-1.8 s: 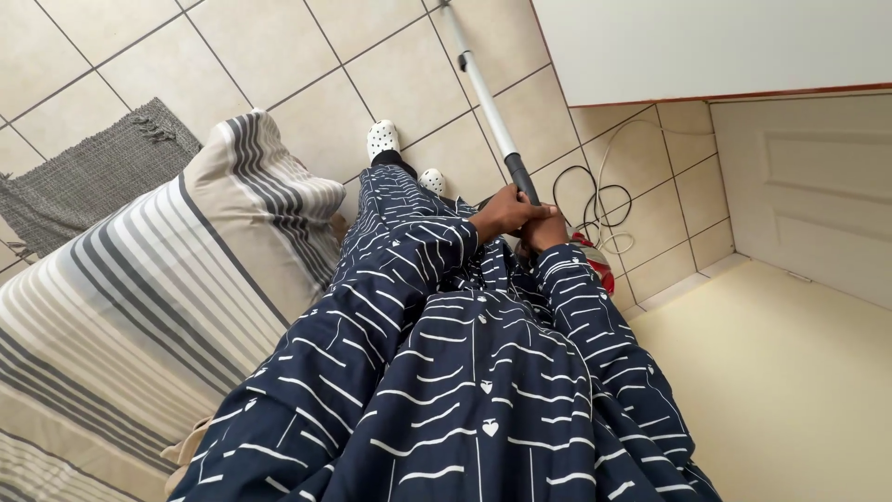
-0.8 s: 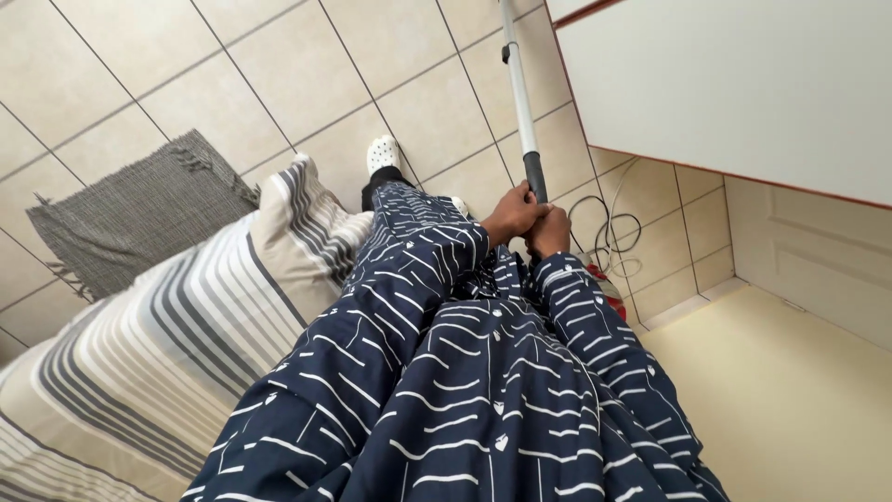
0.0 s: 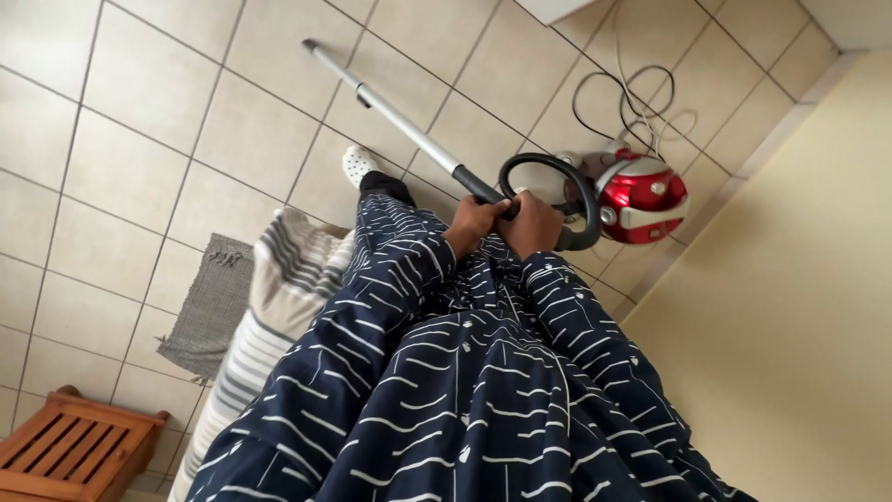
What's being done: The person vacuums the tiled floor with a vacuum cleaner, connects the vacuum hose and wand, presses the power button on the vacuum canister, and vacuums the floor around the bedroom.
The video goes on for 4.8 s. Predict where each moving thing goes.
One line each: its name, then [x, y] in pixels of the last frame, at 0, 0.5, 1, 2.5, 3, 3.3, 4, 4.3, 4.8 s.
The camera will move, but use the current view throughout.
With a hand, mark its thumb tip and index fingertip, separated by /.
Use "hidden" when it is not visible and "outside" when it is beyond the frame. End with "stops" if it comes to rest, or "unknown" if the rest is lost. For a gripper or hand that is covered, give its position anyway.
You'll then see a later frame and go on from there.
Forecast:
silver vacuum wand with black handle and hose: [453, 166] [526, 201] [540, 195] [530, 191] [536, 183] [536, 185] [436, 143] [352, 119] [239, 77]
left hand: [505, 201]/[496, 207] [566, 235]/[546, 231] [577, 221]/[557, 221] [552, 218]/[538, 221] [555, 216]/[539, 217] [558, 213]/[547, 217] [481, 169]/[478, 173] [383, 158]/[411, 151] [278, 122]/[314, 110]
right hand: [497, 209]/[513, 209] [629, 249]/[650, 248] [621, 249]/[623, 242] [577, 225]/[580, 226] [587, 236]/[599, 227] [599, 253]/[617, 244] [507, 235]/[514, 220] [421, 206]/[442, 193] [343, 171]/[352, 135]

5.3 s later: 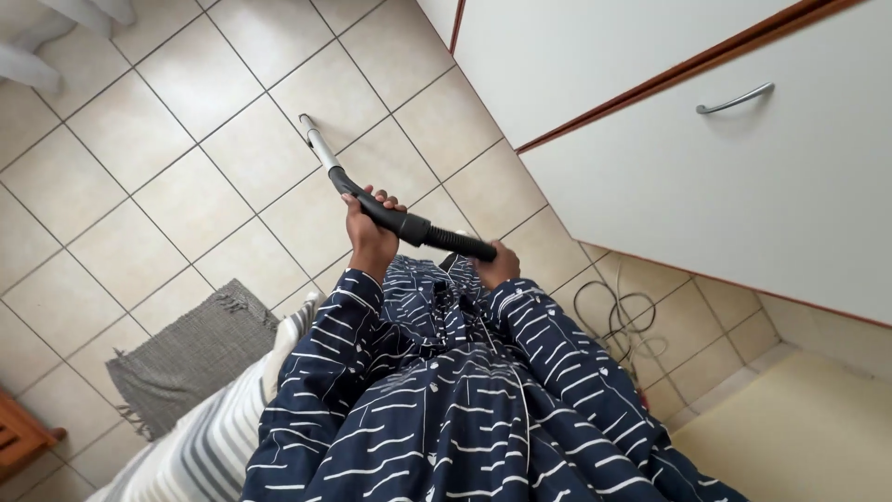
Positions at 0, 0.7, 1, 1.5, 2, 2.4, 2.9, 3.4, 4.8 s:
silver vacuum wand with black handle and hose: [332, 165] [327, 91] [360, 114] [359, 133] [373, 133] [374, 153] [397, 170] [404, 181] [359, 55]
red and silver vacuum canister: [606, 399] [606, 399] [606, 399] [606, 399] [606, 399] [606, 399] [620, 380] [615, 378] [563, 329]
left hand: [341, 194]/[370, 188] [324, 105]/[325, 131] [354, 150]/[342, 163] [364, 167]/[354, 178] [371, 171]/[359, 179] [383, 185]/[377, 191] [404, 210]/[401, 215] [415, 221]/[414, 224] [329, 74]/[345, 80]
right hand: [472, 258]/[484, 255] [422, 172]/[430, 163] [443, 197]/[482, 199] [492, 256]/[547, 273] [487, 256]/[548, 276] [497, 250]/[507, 249] [543, 231]/[530, 202] [509, 252]/[511, 243] [405, 160]/[403, 155]

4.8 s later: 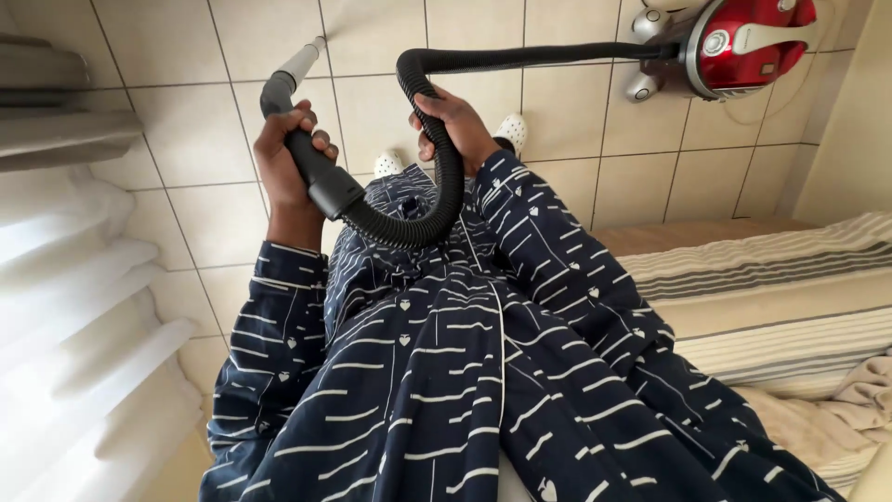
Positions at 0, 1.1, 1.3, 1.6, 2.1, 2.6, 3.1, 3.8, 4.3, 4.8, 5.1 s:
silver vacuum wand with black handle and hose: [286, 74] [318, 76] [362, 84] [407, 99] [462, 71] [477, 48] [469, 6] [500, 9] [589, 59] [615, 67] [614, 73]
red and silver vacuum canister: [746, 42] [622, 45] [606, 36] [703, 47] stops
left hand: [294, 121]/[305, 107] [336, 113]/[342, 110] [392, 119]/[393, 121] [428, 125]/[431, 133] [508, 95]/[503, 103] [526, 78]/[514, 92] [526, 42]/[498, 61] [563, 36]/[543, 59] [632, 80]/[622, 96] [665, 75]/[656, 88] [658, 83]/[652, 94]
right hand: [418, 100]/[408, 99] [521, 91]/[509, 86] [549, 92]/[539, 93] [594, 90]/[560, 114] [611, 92]/[605, 98] [619, 82]/[606, 95] [616, 54]/[600, 70] [653, 46]/[635, 62] [715, 62]/[702, 66] [690, 113]/[698, 106] [686, 113]/[692, 111]

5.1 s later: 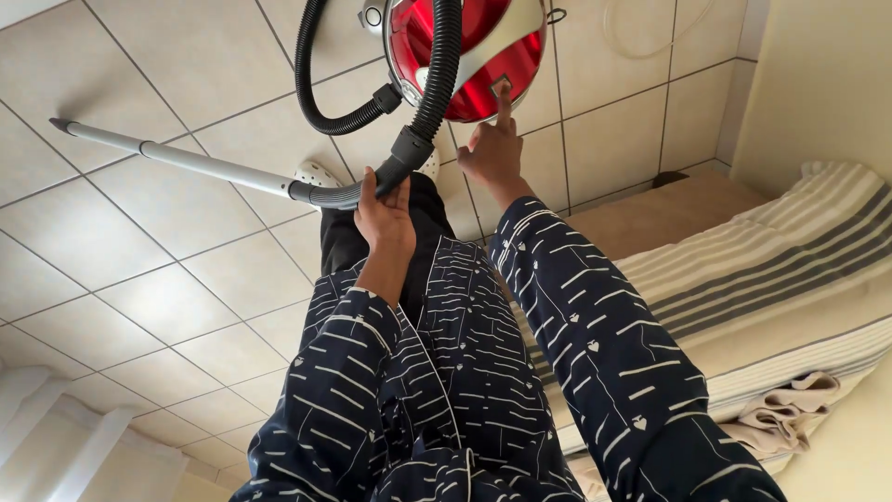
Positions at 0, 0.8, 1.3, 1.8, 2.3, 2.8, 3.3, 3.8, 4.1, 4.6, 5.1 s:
silver vacuum wand with black handle and hose: [284, 185] [187, 293] [59, 366] [78, 375] [91, 374] [86, 383] [31, 408] outside outside outside outside
left hand: [364, 170]/[378, 172] [300, 280]/[297, 279] [175, 385]/[213, 364] [168, 381]/[205, 370] [153, 396]/[209, 368] [167, 401]/[221, 354] [113, 427]/[166, 380] [25, 474]/[78, 409] outside/[36, 420] outside outside
right hand: [466, 152]/[473, 148] [338, 317]/[316, 278] [182, 412]/[189, 389] [162, 455]/[186, 424] [182, 430]/[208, 396] [156, 405]/[207, 400] [110, 435]/[163, 417] [32, 429]/[83, 405] outside outside outside

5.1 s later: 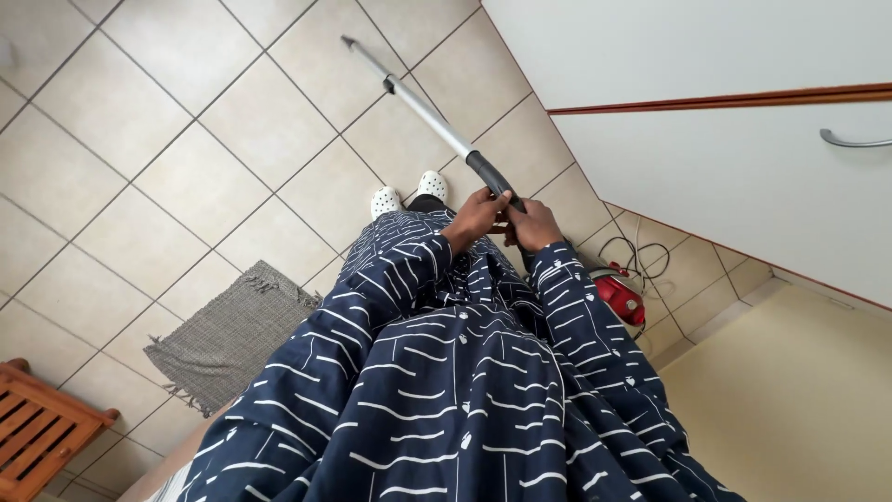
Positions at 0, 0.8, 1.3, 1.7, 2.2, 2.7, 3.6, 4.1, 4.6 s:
silver vacuum wand with black handle and hose: [466, 151] [427, 43] [379, 26] [364, 3] outside outside outside outside outside
left hand: [509, 190]/[512, 198] [445, 137]/[437, 119] [400, 102]/[405, 103] [399, 88]/[393, 81] [435, 84]/[423, 66] [428, 83]/[421, 83] [315, 14]/[310, 9] [298, 1]/outside [306, 7]/[300, 7]
right hand: [506, 200]/[501, 218] [436, 106]/[444, 133] [390, 94]/[397, 130] [374, 65]/[387, 99] [420, 58]/[427, 98] [408, 73]/[421, 109] [304, 3]/[314, 31] outside/[301, 13] outside/[308, 3]

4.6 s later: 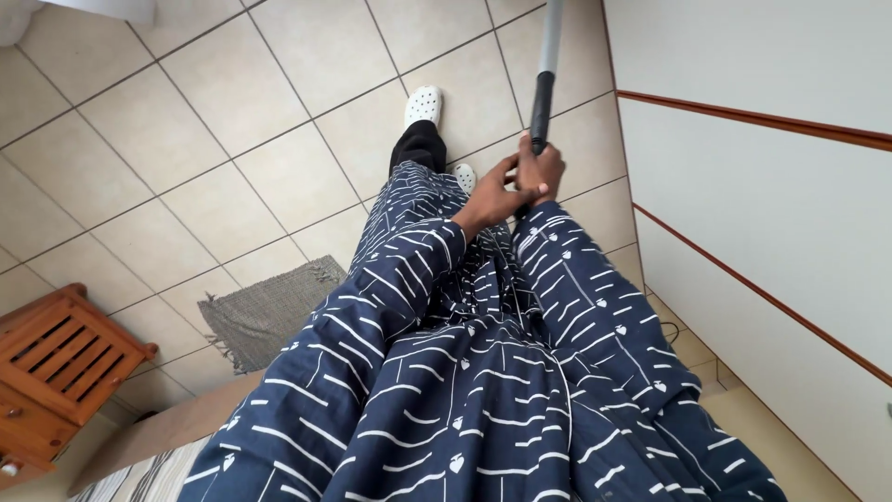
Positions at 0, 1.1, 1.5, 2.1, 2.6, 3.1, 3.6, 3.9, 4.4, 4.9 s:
silver vacuum wand with black handle and hose: [548, 70] outside outside outside outside outside outside outside outside outside
left hand: [541, 194]/[516, 159] [544, 130]/[514, 104] [557, 57]/[519, 32] [599, 13]/[577, 3] [630, 44]/outside [643, 76]/[590, 7] [639, 1]/outside [645, 26]/outside [621, 30]/[580, 24] [618, 31]/[576, 3]
right hand: [525, 135]/[524, 158] [519, 72]/[517, 98] [530, 0]/[526, 34] outside/[553, 40] [584, 8]/[572, 43] [602, 36]/[587, 74] outside/[594, 19] outside/[612, 20] [565, 26]/[584, 51] [567, 18]/[564, 57]

